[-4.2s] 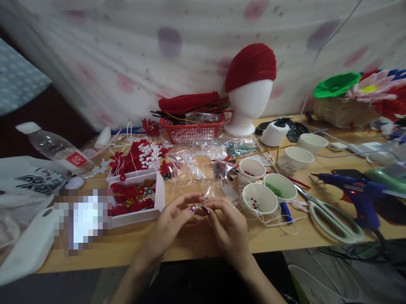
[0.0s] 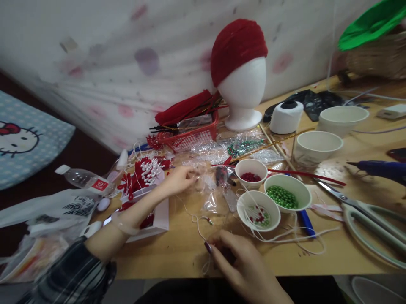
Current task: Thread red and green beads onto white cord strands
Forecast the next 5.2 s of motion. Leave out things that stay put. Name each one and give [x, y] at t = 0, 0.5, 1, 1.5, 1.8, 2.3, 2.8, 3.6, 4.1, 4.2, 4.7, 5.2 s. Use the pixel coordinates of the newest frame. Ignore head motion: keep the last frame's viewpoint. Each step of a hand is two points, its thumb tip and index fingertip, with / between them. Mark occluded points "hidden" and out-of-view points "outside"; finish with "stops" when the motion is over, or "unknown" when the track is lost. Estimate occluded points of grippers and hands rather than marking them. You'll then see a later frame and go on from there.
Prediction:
white cord with beads: [202, 230] [203, 230] [202, 231] [199, 233] [199, 238] [200, 234] [201, 234] [201, 235] [202, 238] [202, 238] [204, 237] [203, 234]
small clear bag of white beads: [200, 172] [206, 172] [184, 173] [183, 177] stops
left hand: [196, 181]/[202, 179] [207, 176]/[206, 179] [179, 175]/[173, 180] [177, 184]/[177, 191] [196, 212]/[203, 220] [201, 215]/[207, 222] [202, 216]/[207, 220] [202, 216]/[205, 218] [203, 218]/[208, 221] [204, 218]/[209, 221] [200, 218]/[204, 218] [197, 222]/[202, 225]
right hand: [210, 246]/[208, 255] [211, 249]/[208, 258] [211, 245]/[209, 255] [209, 233]/[209, 237] [208, 231]/[207, 236] [204, 229]/[202, 233] [206, 229]/[205, 233] [205, 228]/[202, 227] [205, 229]/[204, 231] [206, 229]/[204, 231] [206, 229]/[204, 229] [203, 231]/[202, 230]

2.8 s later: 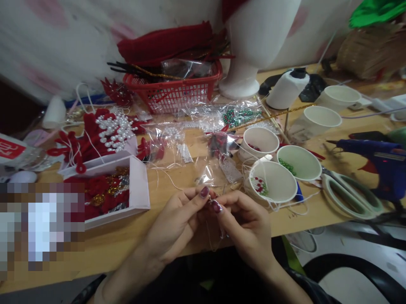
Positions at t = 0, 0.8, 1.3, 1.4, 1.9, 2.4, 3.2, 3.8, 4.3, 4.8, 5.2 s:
white cord with beads: [211, 213] [210, 213] [210, 216] [211, 217] [212, 215] [207, 212] [201, 207] [203, 215] [202, 216] [206, 218] [207, 217]
left hand: [216, 192]/[216, 196] [216, 192]/[212, 193] [209, 193]/[215, 196] [210, 193]/[218, 196] [204, 194]/[208, 192] [199, 198]/[206, 201] [145, 198]/[146, 195] [201, 211]/[210, 213] [200, 197]/[202, 201] [209, 198]/[206, 204] [210, 203]/[205, 206]
right hand: [214, 205]/[213, 210] [212, 205]/[207, 204] [214, 206]/[212, 208] [215, 206]/[212, 208] [217, 206]/[212, 207] [208, 208]/[205, 206] [213, 200]/[209, 192] [206, 216]/[203, 214] [208, 214]/[203, 221] [211, 211]/[206, 220] [211, 211]/[208, 222]

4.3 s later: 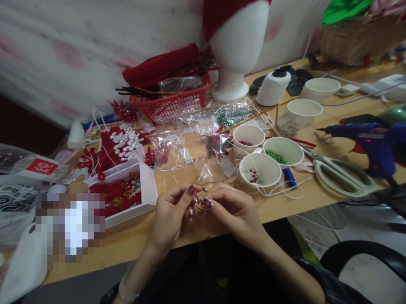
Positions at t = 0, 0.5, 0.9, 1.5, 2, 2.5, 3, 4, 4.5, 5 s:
white cord with beads: [201, 203] [204, 205] [205, 204] [206, 202] [203, 201] [202, 202] [198, 205] [168, 222] [187, 210] [198, 219]
left hand: [198, 187]/[201, 193] [204, 187]/[205, 195] [206, 191]/[204, 196] [208, 198]/[205, 194] [203, 193]/[199, 194] [200, 198]/[200, 202] [200, 198]/[201, 202] unknown
right hand: [206, 201]/[202, 207] [208, 199]/[204, 206] [208, 199]/[206, 208] [209, 201]/[206, 208] [207, 201]/[201, 203] [206, 204]/[197, 202] [202, 205]/[198, 205] [201, 208]/[198, 213] [209, 205]/[201, 205] [188, 240]/[182, 233]

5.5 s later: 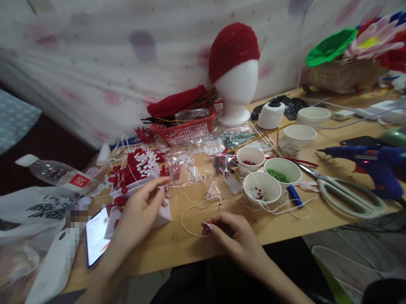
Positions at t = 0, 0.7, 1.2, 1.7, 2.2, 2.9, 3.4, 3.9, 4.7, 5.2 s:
white cord with beads: [199, 211] [205, 215] [204, 213] [203, 208] [216, 203] [216, 206] [218, 206] [216, 207] [215, 208] [200, 216]
small clear bag of white beads: [184, 167] [202, 168] [184, 161] [185, 168] stops
left hand: [169, 187]/[173, 180] [204, 176]/[204, 174] [186, 160]/[182, 161] [194, 177]/[193, 182] [213, 202]/[213, 204] [214, 204]/[213, 207] [212, 205]/[213, 209] [204, 209]/[209, 208] [205, 214]/[209, 215] [150, 202]/[155, 204]
right hand: [206, 224]/[203, 231] [205, 235]/[201, 240] [207, 233]/[202, 239] [212, 224]/[207, 228] [214, 216]/[210, 218] [214, 215]/[210, 220] [214, 217]/[213, 223] [214, 215]/[211, 218] [211, 221]/[204, 216] [209, 224]/[206, 227]

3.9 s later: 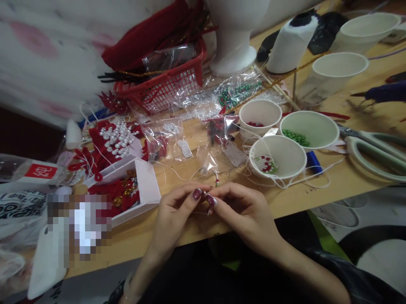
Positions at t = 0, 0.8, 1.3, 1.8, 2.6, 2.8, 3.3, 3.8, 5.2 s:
white cord with beads: [211, 189] [209, 190] [190, 207] [182, 196] [207, 195] [202, 193] [204, 193] [206, 194] [212, 183]
small clear bag of white beads: [169, 140] [169, 140] [169, 140] [169, 140] [169, 140] [169, 140] [173, 141] [194, 141] [168, 142]
left hand: [196, 192]/[203, 189] [198, 198]/[202, 200] [102, 205]/[118, 203] [37, 242]/[62, 233] [194, 225]/[198, 230] [165, 194]/[170, 194] [160, 139]/[168, 133] [196, 145]/[190, 147] [211, 182]/[214, 185]
right hand: [208, 200]/[206, 204] [206, 207]/[196, 203] [203, 211]/[200, 214] [221, 190]/[212, 188] [199, 229]/[185, 238] [205, 217]/[195, 224] [203, 216]/[201, 226] [203, 218]/[202, 226] [214, 197]/[210, 202]

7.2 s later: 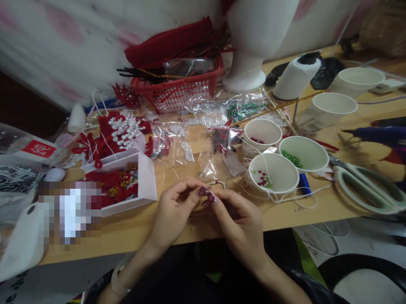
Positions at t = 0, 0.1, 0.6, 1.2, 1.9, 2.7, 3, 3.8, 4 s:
white cord with beads: [211, 191] [211, 191] [210, 192] [209, 193] [204, 196] [207, 191] stops
right hand: [211, 198]/[203, 195] [210, 198]/[203, 196] [208, 199]/[202, 197] [206, 201]/[199, 194] [205, 202]/[201, 196] [208, 201]/[204, 206] [208, 202]/[205, 207] [207, 204]/[204, 209] [208, 203]/[203, 206]

